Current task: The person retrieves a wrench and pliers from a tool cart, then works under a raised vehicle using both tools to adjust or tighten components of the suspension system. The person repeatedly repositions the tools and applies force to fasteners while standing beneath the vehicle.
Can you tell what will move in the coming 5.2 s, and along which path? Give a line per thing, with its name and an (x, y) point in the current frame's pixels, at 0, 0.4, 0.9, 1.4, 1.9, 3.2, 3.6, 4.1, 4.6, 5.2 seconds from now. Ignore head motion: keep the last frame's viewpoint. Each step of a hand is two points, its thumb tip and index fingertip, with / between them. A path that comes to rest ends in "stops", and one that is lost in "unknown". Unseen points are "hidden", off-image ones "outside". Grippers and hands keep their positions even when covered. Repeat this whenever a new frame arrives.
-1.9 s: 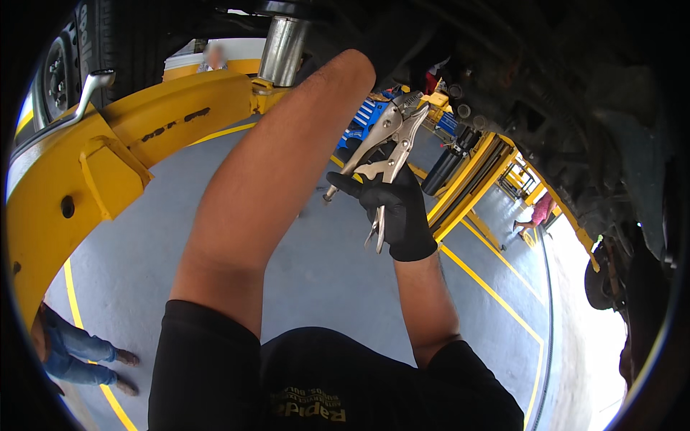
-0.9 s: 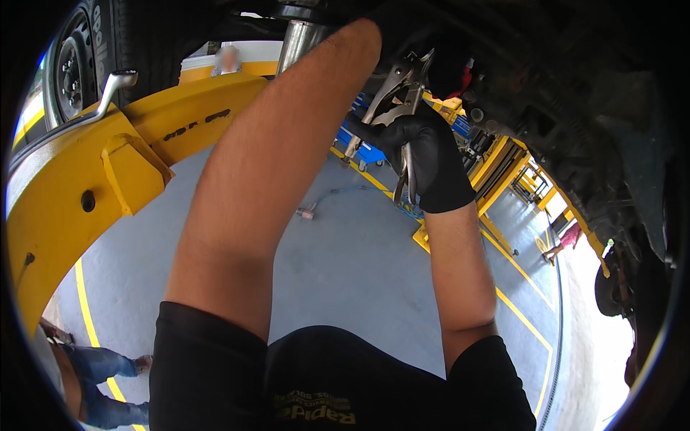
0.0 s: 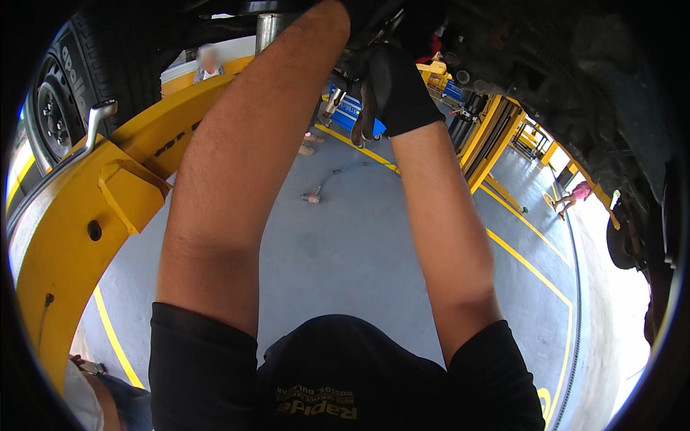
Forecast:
silver locking pliers: (361, 70) (367, 69) (372, 68) (371, 108) (404, 189) (378, 194) (392, 195) (401, 191) (392, 196) (402, 228)
red rag: (436, 45) (440, 46) (437, 43) (446, 42) (374, 83) (331, 255) (351, 289) (354, 265) (354, 288) (341, 300)
left hand: outside outside outside outside (356, 81)/(364, 63) (328, 238)/(324, 243) (346, 251)/(343, 264) (344, 240)/(349, 260) (344, 250)/(353, 264) (351, 250)/(356, 276)
right hand: (345, 67)/(342, 61) (356, 43)/(347, 45) (367, 42)/(367, 44) (363, 101)/(350, 100) (405, 194)/(387, 161) (373, 204)/(356, 182) (389, 179)/(374, 177) (398, 173)/(381, 170) (364, 229)/(362, 193) (397, 257)/(390, 217)

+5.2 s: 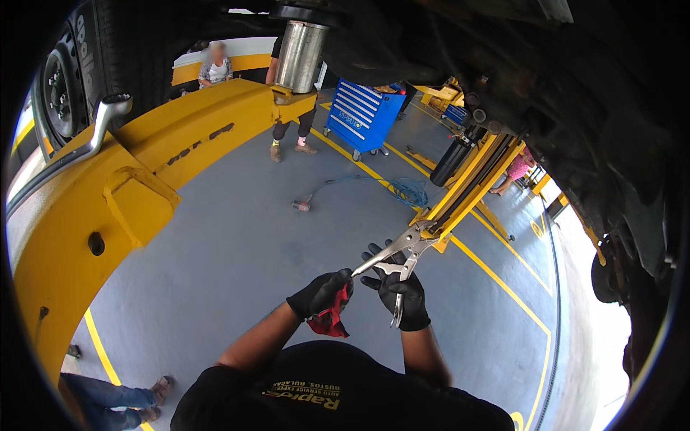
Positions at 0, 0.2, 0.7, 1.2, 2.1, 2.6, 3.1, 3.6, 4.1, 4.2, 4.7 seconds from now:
silver locking pliers: (399, 253) (397, 260) (392, 256) (392, 247) (392, 151) (397, 89) (386, 91) (390, 86) (406, 77) (405, 75) (408, 83)
red rag: (331, 317) (329, 312) (364, 190) (406, 28) (429, 71) (441, 77) hidden hidden hidden hidden hidden
left hand: (347, 270)/(348, 294) (347, 273)/(344, 288) (341, 275)/(334, 270) (415, 42)/(415, 31) (428, 12)/(436, 10) (442, 12)/(444, 4) (438, 13)/(441, 1) (442, 22)/(452, 12) (433, 31)/(445, 20) stops
right hand: (391, 281)/(388, 241) (390, 282)/(387, 242) (394, 273)/(379, 240) (400, 264)/(374, 236) (374, 183)/(374, 151) (387, 93)/(376, 81) (373, 53)/(363, 51) (390, 65)/(387, 56) (405, 68)/(405, 64) (405, 69)/(406, 63) (411, 71)/(408, 62)

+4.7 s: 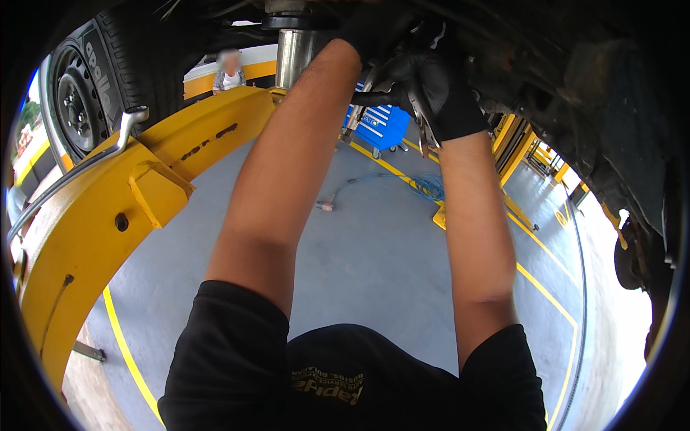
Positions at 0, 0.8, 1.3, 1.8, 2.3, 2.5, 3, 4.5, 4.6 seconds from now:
silver locking pliers: (397, 73) (395, 77) (401, 74) (417, 78) (405, 70) (401, 71) (385, 75) stops
red rag: hidden (441, 55) (437, 52) (443, 57) (432, 54) (434, 53) (430, 54) stops
left hand: (418, 20)/(429, 4) (435, 18)/(442, 9) (412, 8)/(422, 3) (421, 15)/(434, 14) (441, 36)/(436, 22) (443, 35)/(439, 23) (422, 30)/(435, 27) (377, 120)/(370, 76) (376, 119)/(369, 79)
right hand: (398, 61)/(395, 53) (391, 90)/(361, 90) (394, 80)/(372, 90) (399, 61)/(377, 70) (381, 81)/(372, 79) (426, 77)/(397, 64) (383, 72)/(368, 66) (362, 74)/(358, 73) (364, 75)/(360, 74)

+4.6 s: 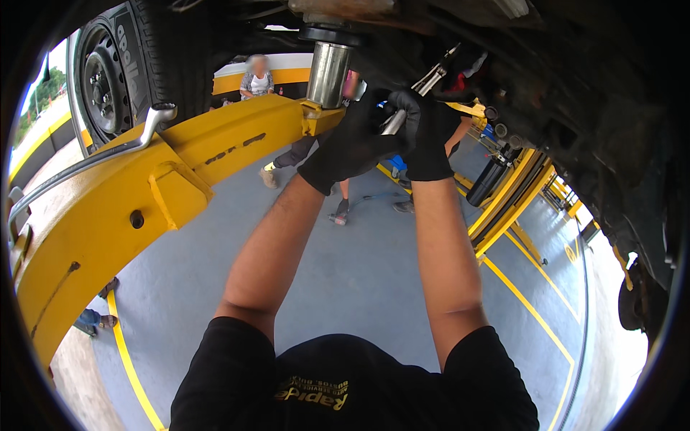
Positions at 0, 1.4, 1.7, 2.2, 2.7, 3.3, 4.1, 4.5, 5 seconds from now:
silver locking pliers: (417, 92) (410, 91) (414, 93) (405, 102) (421, 125) (413, 119) stops
silver offset ring wrench: (75, 168) (75, 168) (75, 168) (75, 168) (75, 168) (186, 229) (447, 195) (442, 159) (436, 153)
left hand: (403, 140)/(401, 98) (354, 113)/(380, 130) (381, 123)/(388, 104) (374, 135)/(377, 118) (299, 216)/(275, 162) (225, 202)/(233, 183) (481, 137)/(477, 123) (494, 122)/(485, 106) (504, 122)/(500, 72)
right hand: (396, 93)/(391, 91) (397, 84)/(394, 85) (398, 85)/(398, 86) (404, 88)/(399, 80) (418, 137)/(415, 116) (402, 170)/(422, 149) (428, 203)/(418, 197) (400, 179)/(409, 160) (399, 178)/(406, 153)

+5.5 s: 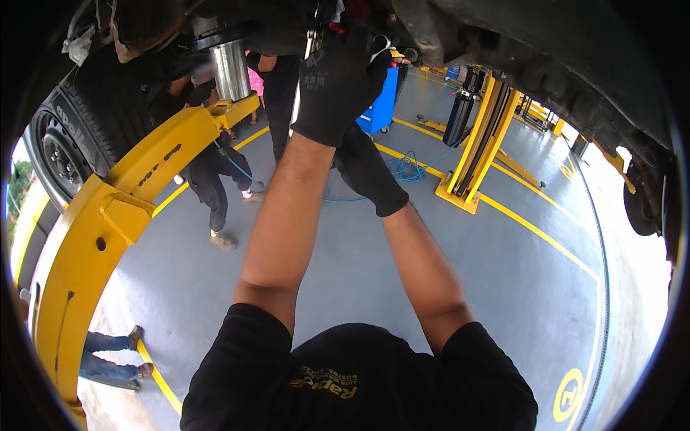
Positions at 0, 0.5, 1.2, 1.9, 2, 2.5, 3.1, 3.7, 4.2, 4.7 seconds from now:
silver offset ring wrench: (356, 102) (341, 126) (336, 138) (389, 174) (401, 162) (361, 109) (369, 100) (347, 96) (326, 91) (326, 85)
left hand: (384, 55)/(372, 37) (337, 22)/(318, 10) (340, 38)/(322, 27) (391, 238)/(386, 220) (389, 237)/(382, 211) (378, 62)/(376, 45) (387, 56)/(385, 38) (343, 44)/(330, 19) (157, 158)/(115, 182) (166, 157)/(118, 181)
right hand: (329, 144)/(326, 123) (346, 156)/(327, 153) (343, 166)/(322, 169) (397, 147)/(385, 135) (395, 140)/(386, 127) (336, 97)/(349, 73) (324, 117)/(330, 93) (356, 103)/(329, 115) (336, 84)/(302, 102) (324, 91)/(304, 102)

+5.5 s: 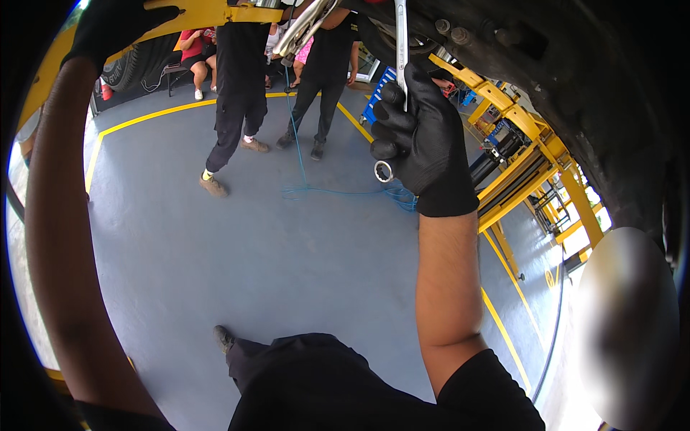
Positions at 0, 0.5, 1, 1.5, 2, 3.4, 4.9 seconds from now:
silver locking pliers: (307, 22) (330, 24) (350, 18) (374, 16) (375, 14) (361, 8) (345, 34)
silver offset ring wrench: (402, 75) (419, 87) (425, 81) (467, 86) (512, 64) (368, 60) (344, 70)
left hand: (164, 16)/(140, 5) (348, 5)/outside (368, 14)/(370, 13) (378, 19)/(382, 13) (378, 15)/(382, 17) (374, 14)/(377, 8) (386, 13)/outside
right hand: (412, 61)/(389, 94) (432, 82)/(398, 100) (422, 104)/(427, 91) (476, 133)/(487, 81) (535, 89)/(532, 57) (359, 57)/(362, 64) (328, 55)/(322, 38)

